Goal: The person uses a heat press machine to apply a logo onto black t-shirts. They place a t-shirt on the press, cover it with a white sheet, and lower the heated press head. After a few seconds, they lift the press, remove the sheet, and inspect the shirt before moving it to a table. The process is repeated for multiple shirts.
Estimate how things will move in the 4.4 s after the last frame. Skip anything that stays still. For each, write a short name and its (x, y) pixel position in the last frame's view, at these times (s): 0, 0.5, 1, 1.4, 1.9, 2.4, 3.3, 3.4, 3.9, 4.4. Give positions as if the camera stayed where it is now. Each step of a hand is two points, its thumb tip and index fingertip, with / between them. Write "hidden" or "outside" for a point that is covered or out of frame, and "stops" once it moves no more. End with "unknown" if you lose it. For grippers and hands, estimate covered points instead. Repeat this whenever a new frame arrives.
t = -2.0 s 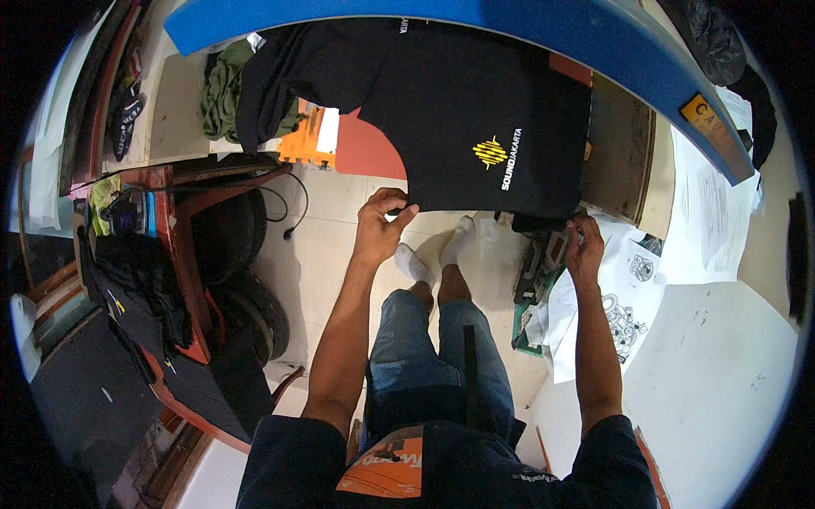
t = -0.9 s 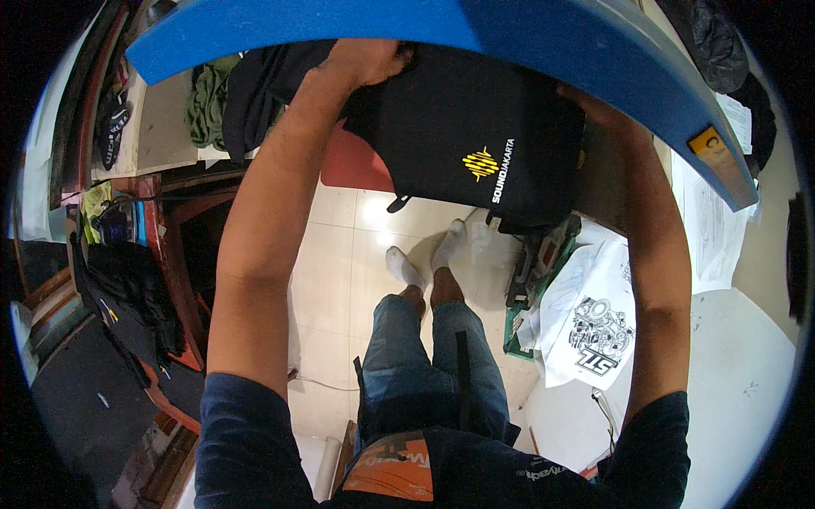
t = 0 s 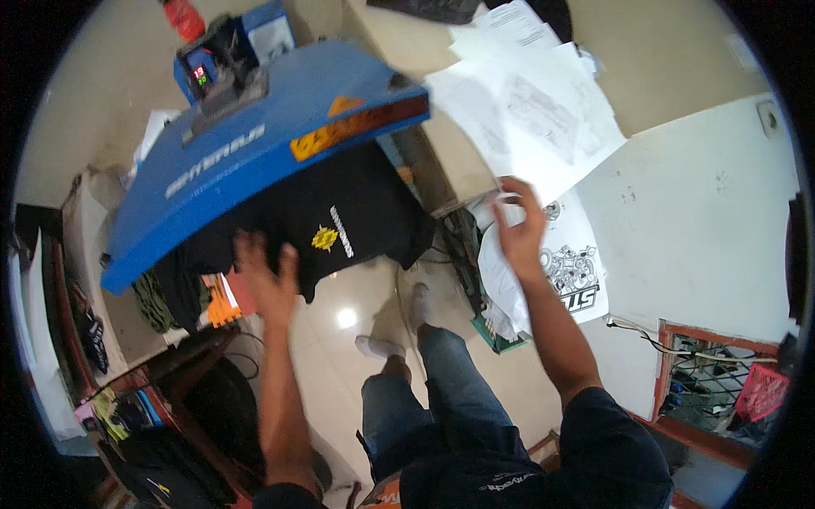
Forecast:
white printed paper sheet: (541, 115) (541, 115) (522, 114) (513, 183) (341, 237) (339, 230) (349, 211) stops
translucent film sheet: hidden (526, 117) (524, 116) (517, 176) (489, 165) (550, 120) hidden hidden hidden hidden
left hand: (288, 252)/(258, 239) (518, 247)/(507, 237) (554, 195)/(534, 164) (508, 231)/(491, 217) (356, 277)/(355, 275) (339, 261)/(336, 269) (320, 298)/(331, 307) (326, 305)/(339, 311) (353, 375)/(361, 382) (382, 369)/(383, 376)
right hand: (490, 196)/(502, 179) (558, 147)/(570, 141) (548, 136)/(557, 123) (550, 202)/(556, 190) (514, 181)/(512, 171) (548, 107)/(550, 107) (557, 35)/(558, 33) (562, 40)/(561, 39) (542, 44)/(548, 55) (529, 43)/(546, 35)

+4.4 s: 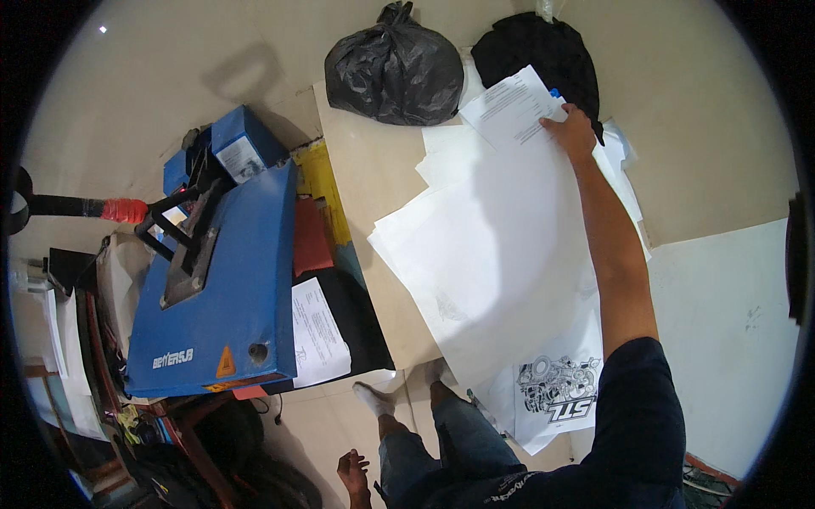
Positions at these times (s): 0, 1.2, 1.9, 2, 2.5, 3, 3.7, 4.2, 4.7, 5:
blue heat press lid with lever: (214, 282) (214, 282) (214, 282) (214, 282) (214, 282) (214, 282) (209, 334) (205, 329) (200, 324) (194, 352)
white printed paper sheet: (316, 333) (316, 333) (316, 333) (316, 333) (316, 333) (316, 333) (321, 340) (325, 345) (302, 364) hidden
white printed paper sheet: (514, 111) (300, 474) (258, 311) (243, 287) (247, 257) (147, 402) hidden hidden hidden hidden
left hand: (352, 451)/(355, 454) (349, 473)/(328, 436) (262, 404)/(268, 401) (269, 408)/(276, 406) (264, 411)/(270, 410) (244, 449)/(250, 447) (228, 424)/(239, 429) (324, 363)/(332, 377) (287, 380)/(296, 396) (225, 436)/(235, 445)
right hand: (543, 123)/(566, 108) (375, 441)/(388, 435) (275, 297)/(275, 280) (258, 284)/(258, 262) (252, 253)/(260, 227) (194, 491)/(183, 470) (139, 416)/(128, 382) unknown

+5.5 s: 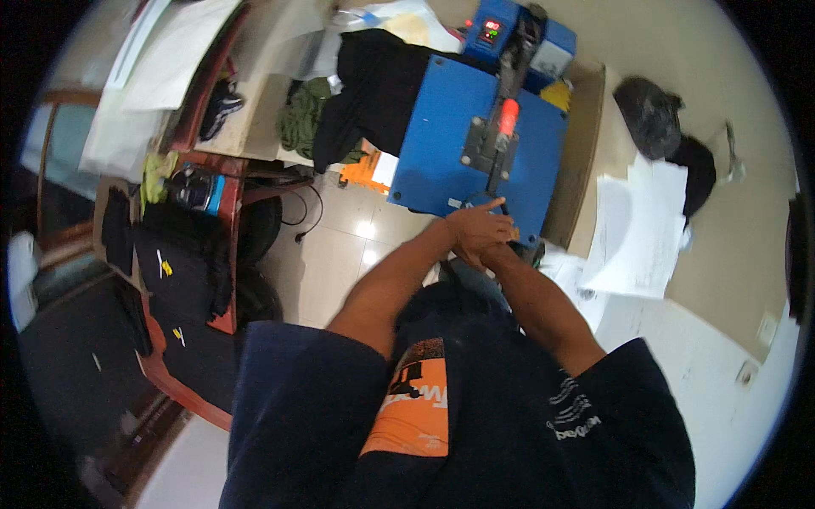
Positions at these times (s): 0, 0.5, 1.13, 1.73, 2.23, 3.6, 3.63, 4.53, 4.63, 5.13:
white transfer backing sheet: hidden outside outside outside outside outside outside outside outside (370, 497)
left hand: (476, 268)/(503, 239) (448, 265)/(421, 236) (390, 459)/(392, 455) (420, 502)/(420, 498) outside/(401, 507) outside outside outside outside (376, 505)/outside
right hand: (458, 238)/(470, 228) (476, 196)/(485, 183) (348, 367)/(350, 361) (365, 496)/(363, 497) outside outside outside/(381, 508) outside/(351, 505) outside/(349, 505) (362, 488)/(361, 484)

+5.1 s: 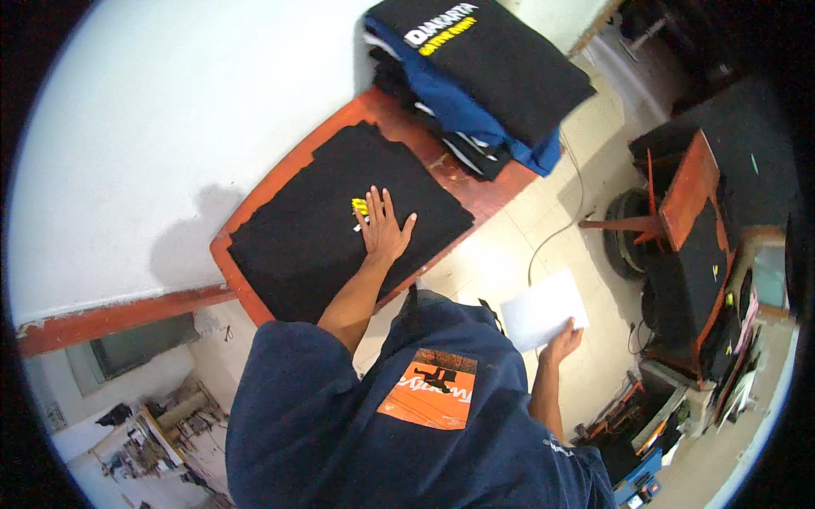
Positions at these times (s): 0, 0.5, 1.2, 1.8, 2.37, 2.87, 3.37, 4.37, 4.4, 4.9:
white transfer backing sheet: (544, 310) (620, 405) (517, 470) outside outside outside stops
left hand: (413, 217)/(383, 192) (539, 301)/(536, 275) (590, 343)/(581, 338) (622, 421)/(620, 413) (601, 423)/(594, 415) (608, 417)/(603, 410) (649, 393)/(641, 392) (654, 384)/(650, 381) (655, 387)/(651, 384) (674, 408)/(673, 402)
right hand: (572, 318)/(570, 315) (609, 417)/(608, 413) (504, 473)/(498, 472) outside outside (625, 487)/(616, 493) (637, 473)/(634, 478) (634, 468)/(634, 473) stops

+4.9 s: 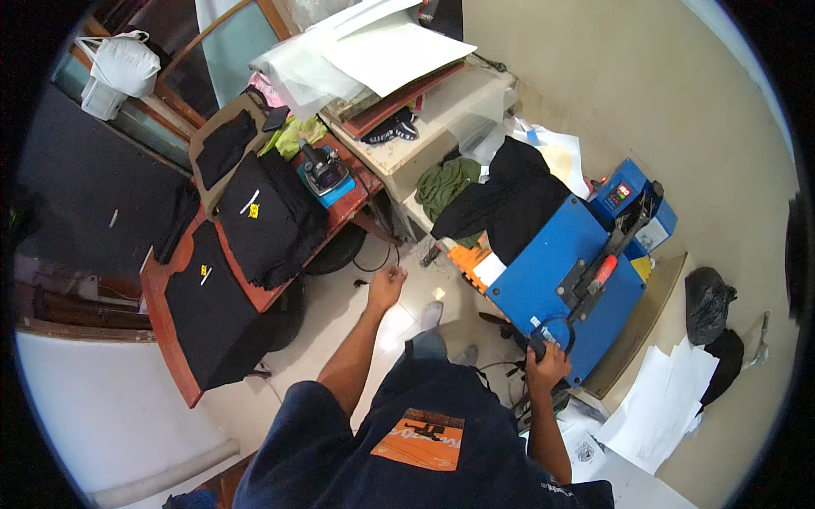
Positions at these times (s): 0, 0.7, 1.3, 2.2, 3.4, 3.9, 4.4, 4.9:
dark navy cloth with white lettering: (391, 129) (395, 128) (515, 242) (540, 290) stops
left hand: (405, 273)/(399, 272) (402, 123)/(405, 131) (498, 259)/(493, 262) (534, 309)/(544, 273) (532, 305)/(544, 272) unknown
right hand: (532, 350)/(546, 342) (538, 361)/(548, 350) (529, 350)/(544, 338) (521, 339)/(526, 336) stops

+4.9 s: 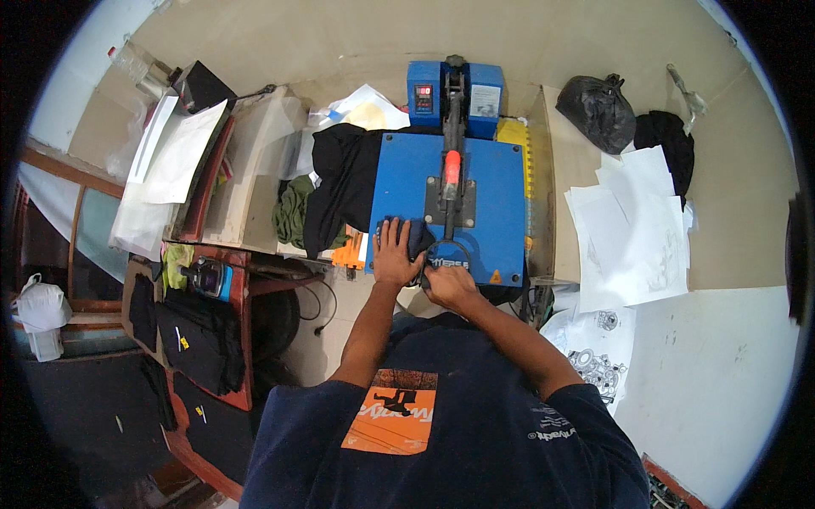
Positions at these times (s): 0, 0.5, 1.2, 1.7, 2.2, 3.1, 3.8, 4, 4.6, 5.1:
blue heat press lid with lever: (448, 206) (448, 206) (448, 206) (448, 206) (448, 206) (448, 206) (450, 205) (450, 206) (435, 197) (447, 168)
dark navy cloth with white lettering: (409, 241) (407, 243) (407, 243) (408, 244) (409, 245) (412, 242) (418, 250) (416, 254) (415, 242) (223, 210)
right hand: (428, 288)/(434, 277) (427, 289)/(434, 276) (427, 289)/(435, 277) (430, 286)/(435, 279) (434, 291)/(439, 278) (438, 298)/(442, 279) (441, 304)/(452, 296) (441, 304)/(454, 297) (453, 295)/(465, 291) (469, 14)/(501, 1)

